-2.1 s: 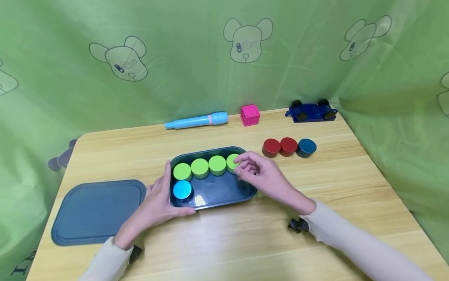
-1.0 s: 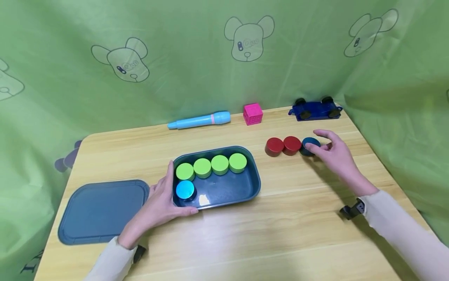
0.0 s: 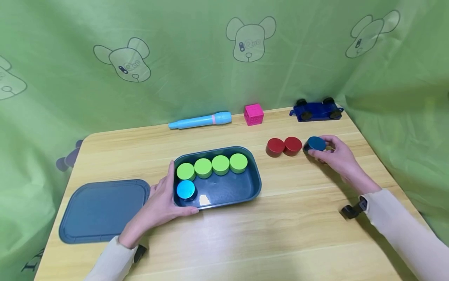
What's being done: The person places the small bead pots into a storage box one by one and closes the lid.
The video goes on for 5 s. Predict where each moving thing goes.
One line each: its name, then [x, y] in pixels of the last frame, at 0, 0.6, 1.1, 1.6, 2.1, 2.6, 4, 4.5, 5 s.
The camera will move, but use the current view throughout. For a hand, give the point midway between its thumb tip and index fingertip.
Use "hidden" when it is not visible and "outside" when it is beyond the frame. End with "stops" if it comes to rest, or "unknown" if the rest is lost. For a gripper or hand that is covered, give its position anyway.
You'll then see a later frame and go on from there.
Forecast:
blue bead pot: [315, 145] [319, 139] [295, 143] [262, 154] [231, 172] [212, 186] [204, 185] stops
right hand: [324, 144] [327, 140] [304, 143] [271, 154] [241, 171] [222, 185] [221, 181] [236, 173] [265, 160]

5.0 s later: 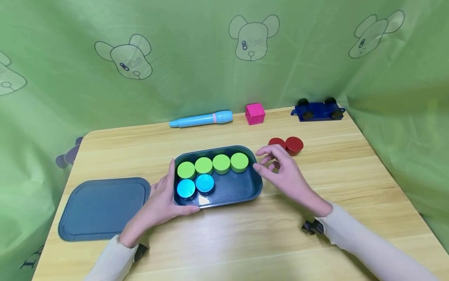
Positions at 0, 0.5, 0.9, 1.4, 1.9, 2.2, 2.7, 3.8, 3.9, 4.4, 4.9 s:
red bead pot: [294, 145] [294, 145] [294, 145] [295, 146] [296, 145] [298, 144] [299, 141] [246, 166] [241, 169] [228, 180] [224, 182]
right hand: [266, 160] [294, 147] [306, 142] [303, 144] [303, 145] [306, 144] [307, 140] [255, 166] [250, 169] [238, 181] [237, 181]

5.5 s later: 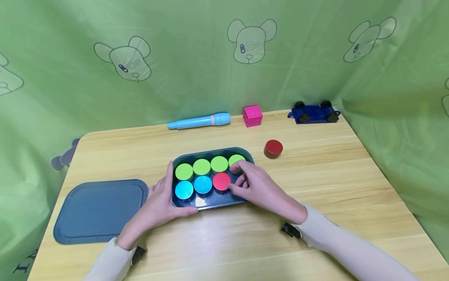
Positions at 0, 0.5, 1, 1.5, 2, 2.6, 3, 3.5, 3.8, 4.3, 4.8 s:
red bead pot: [273, 149] [273, 149] [273, 149] [274, 149] [273, 150] [259, 161] [246, 175] [242, 182] stops
right hand: [241, 178] [269, 156] [285, 143] [284, 147] [284, 149] [269, 161] [256, 174] [253, 182] [252, 183] [252, 178] [257, 173]

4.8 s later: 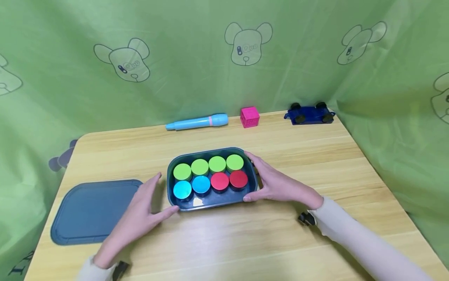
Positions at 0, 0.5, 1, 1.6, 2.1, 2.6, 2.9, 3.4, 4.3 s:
blue-gray storage box lid: [98, 212] [98, 212] [100, 212] [101, 208] [101, 209] [101, 204] [103, 199] [128, 184] [191, 169]
left hand: [179, 188] [111, 193] [81, 207] [78, 205] [71, 206] [71, 204] [72, 199] [96, 185] [157, 168]

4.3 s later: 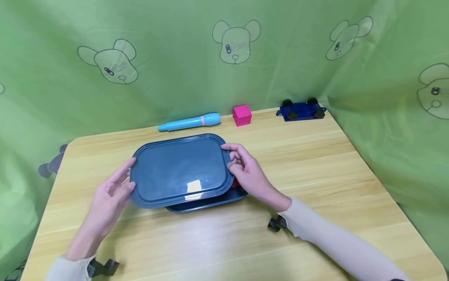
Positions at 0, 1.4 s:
blue-gray storage box lid: [182, 170] [204, 174]
left hand: [148, 170] [178, 172]
right hand: [237, 155] [250, 157]

